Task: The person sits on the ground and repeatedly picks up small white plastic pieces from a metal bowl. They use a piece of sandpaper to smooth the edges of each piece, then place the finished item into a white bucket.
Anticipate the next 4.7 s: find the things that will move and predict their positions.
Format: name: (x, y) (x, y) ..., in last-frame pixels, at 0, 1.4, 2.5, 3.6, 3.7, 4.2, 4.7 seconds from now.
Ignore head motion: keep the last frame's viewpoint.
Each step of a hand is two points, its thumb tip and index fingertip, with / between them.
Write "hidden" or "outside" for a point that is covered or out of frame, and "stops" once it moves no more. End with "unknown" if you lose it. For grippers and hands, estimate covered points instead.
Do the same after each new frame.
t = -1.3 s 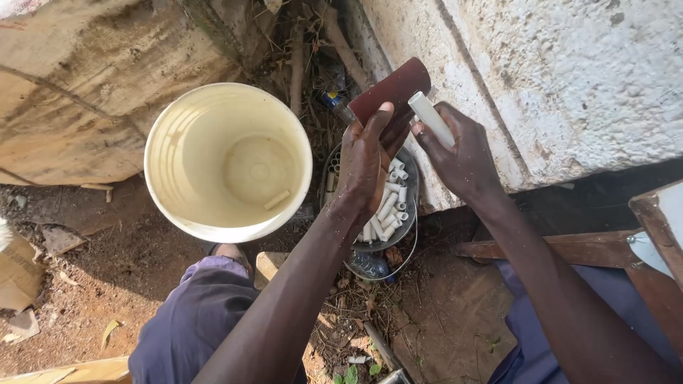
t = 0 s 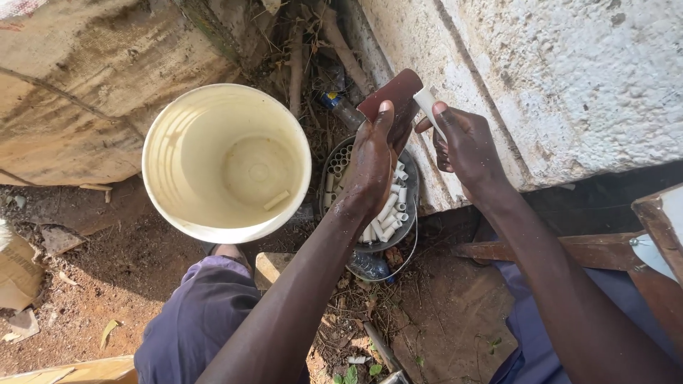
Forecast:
dark red sandpaper: (393, 98) (395, 105) (394, 111) (398, 110) (399, 108) (406, 108) (405, 112)
short white plastic tube: (431, 113) (436, 115) (436, 113) (422, 132) (443, 108) (450, 109) (449, 104)
left hand: (374, 114)/(380, 115) (385, 106)/(389, 107) (387, 105)/(395, 112) (388, 114)/(393, 117) (389, 114)/(395, 117) (404, 96)/(406, 100) (402, 112)/(413, 97)
right hand: (428, 111)/(422, 127) (425, 117)/(444, 108) (416, 125)/(424, 103) (410, 135)/(413, 129) (435, 108)/(440, 103) (437, 107)/(445, 101) (425, 107)/(430, 93)

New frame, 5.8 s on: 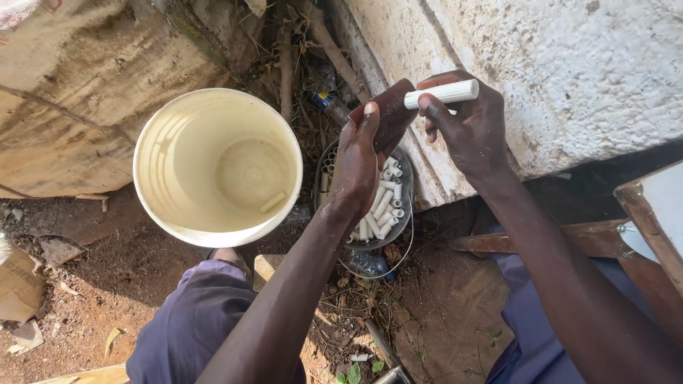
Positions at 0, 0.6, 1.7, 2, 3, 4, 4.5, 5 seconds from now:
dark red sandpaper: (390, 111) (372, 98) (377, 101) (380, 102) (372, 100) (373, 101) hidden hidden
short white plastic tube: (441, 95) (400, 115) (418, 101) (416, 105) (413, 115) (406, 120) (374, 177) (366, 201)
left hand: (371, 108)/(378, 102) (353, 87)/(357, 89) (352, 93)/(364, 92) (361, 85)/(368, 86) (347, 96)/(361, 91) (357, 94)/(369, 94) (367, 185)/(365, 188) (360, 212)/(356, 195)
right hand: (421, 96)/(420, 92) (404, 113)/(396, 121) (434, 90)/(416, 99) (410, 111)/(407, 127) (398, 117)/(417, 123) (400, 123)/(407, 120) (366, 186)/(368, 191) (365, 207)/(368, 203)

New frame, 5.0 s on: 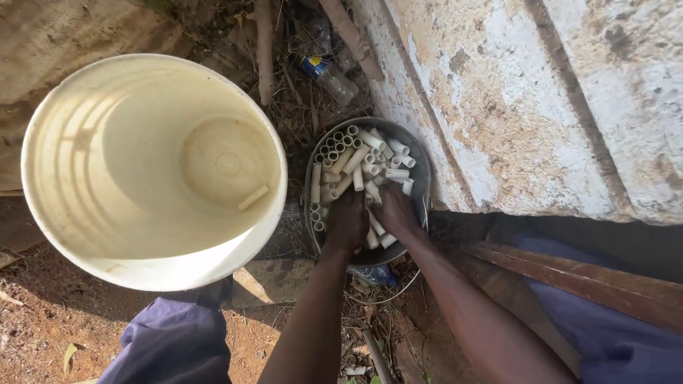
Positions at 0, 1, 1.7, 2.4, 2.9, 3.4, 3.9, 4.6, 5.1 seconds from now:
dark red sandpaper: hidden hidden (403, 140) (422, 142) (412, 124) (410, 136) (410, 145) (461, 156) (457, 220)
short white plastic tube: (374, 192) (399, 177) (431, 178) (477, 148) (472, 146) (482, 160) (490, 154) (442, 173) (437, 162)
left hand: (367, 206)/(363, 186) (371, 168)/(380, 161) (390, 129)/(389, 131) (402, 138)/(385, 132) (442, 132)/(438, 102) (465, 140)/(447, 110) (422, 124)/(431, 122) (488, 176)/(467, 132) (455, 146)/(432, 116)
right hand: (372, 200)/(376, 194) (382, 182)/(366, 178) (431, 177)/(425, 169) (457, 155)/(464, 136) (475, 155)/(462, 124) (447, 170)/(469, 126) (455, 164)/(471, 125) (479, 171)/(464, 99) (447, 207)/(447, 187)

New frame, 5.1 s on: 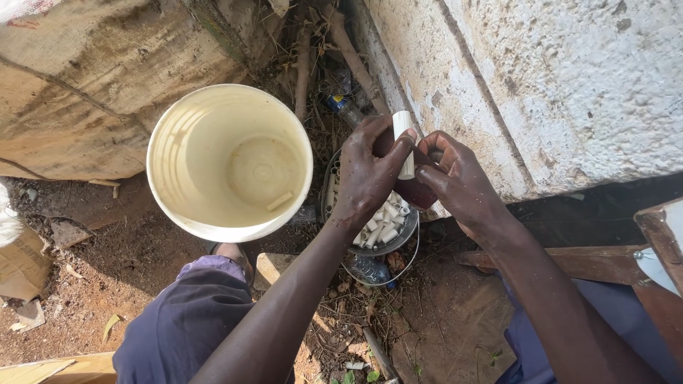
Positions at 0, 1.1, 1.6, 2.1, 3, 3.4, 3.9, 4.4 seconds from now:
dark red sandpaper: (416, 179) (438, 161) (437, 160) (438, 157) (441, 152) (443, 150) (429, 177) (441, 159)
short white plastic tube: (404, 144) (399, 135) (406, 138) (410, 136) (410, 140) (412, 141) (401, 140) (392, 138)
left hand: (412, 131)/(403, 118) (395, 122)/(408, 114) (412, 126)/(418, 112) (414, 126)/(421, 112) (416, 128)/(419, 116) (417, 128)/(418, 119) (402, 123)/(408, 117) (382, 120)/(401, 109)
right hand: (408, 165)/(410, 158) (418, 132)/(423, 126) (417, 124)/(426, 131) (420, 123)/(431, 132) (425, 116)/(436, 129) (429, 115)/(440, 127) (406, 147)/(414, 157) (426, 131)/(426, 129)

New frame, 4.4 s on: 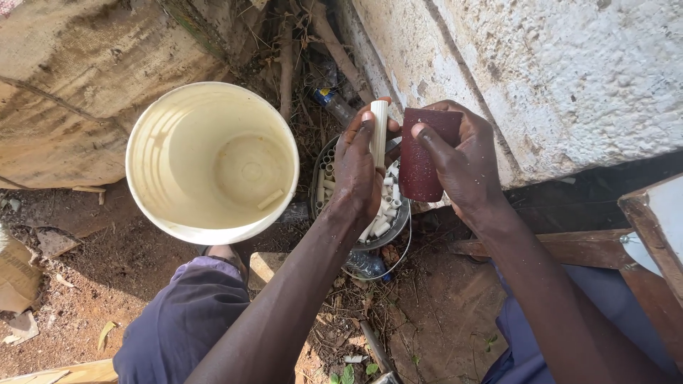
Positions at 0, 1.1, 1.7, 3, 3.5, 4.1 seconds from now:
dark red sandpaper: (427, 154) (396, 135) (402, 126) (403, 114) hidden hidden
short white plastic tube: (378, 133) (376, 130) (375, 125) (372, 112) hidden hidden
left hand: (367, 116)/(386, 103) (371, 114)/(378, 90) (371, 109)/(384, 83) (363, 104)/(378, 80) (352, 204)/(355, 195) (360, 193)/(359, 193)
right hand: (410, 126)/(410, 123) (391, 143)/(371, 130) (394, 157)/(364, 166) (379, 159)/(343, 157) (399, 141)/(373, 116) (374, 194)/(372, 196)

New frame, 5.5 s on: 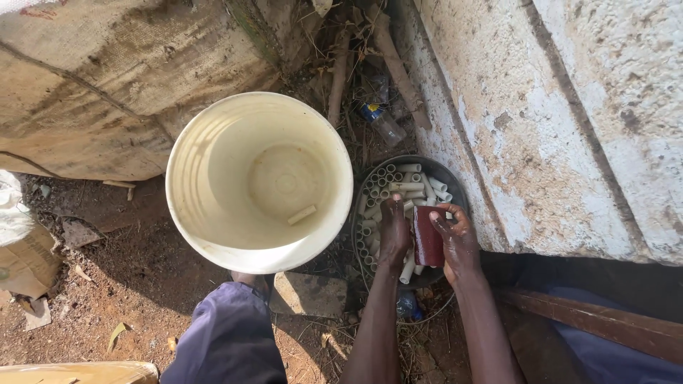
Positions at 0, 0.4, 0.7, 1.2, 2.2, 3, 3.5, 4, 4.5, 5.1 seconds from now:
dark red sandpaper: (428, 236) (422, 245) (414, 245) (419, 234) (425, 219) (428, 208) (485, 165) (523, 172) stops
short white plastic tube: (411, 226) (422, 213) (436, 227) (354, 179) (311, 203) stops
short white plastic tube: hidden hidden hidden hidden hidden hidden (438, 190) (450, 167) (466, 168) (468, 157)
left hand: (412, 218)/(405, 203) (418, 212)/(425, 196) (407, 201)/(420, 184) (399, 200)/(394, 197) (414, 199)/(420, 186) (403, 194)/(407, 186) (436, 201)/(436, 188) (435, 140)/(473, 140) (434, 126)/(470, 125) (454, 128)/(497, 124)
right hand: (430, 211)/(437, 206) (435, 211)/(427, 204) (437, 216)/(434, 213) (346, 176)/(346, 171) (422, 224)/(427, 217) (433, 197)/(429, 199) (485, 176)/(469, 196) (520, 189)/(505, 160) (517, 189)/(497, 152) (518, 186)/(506, 157)

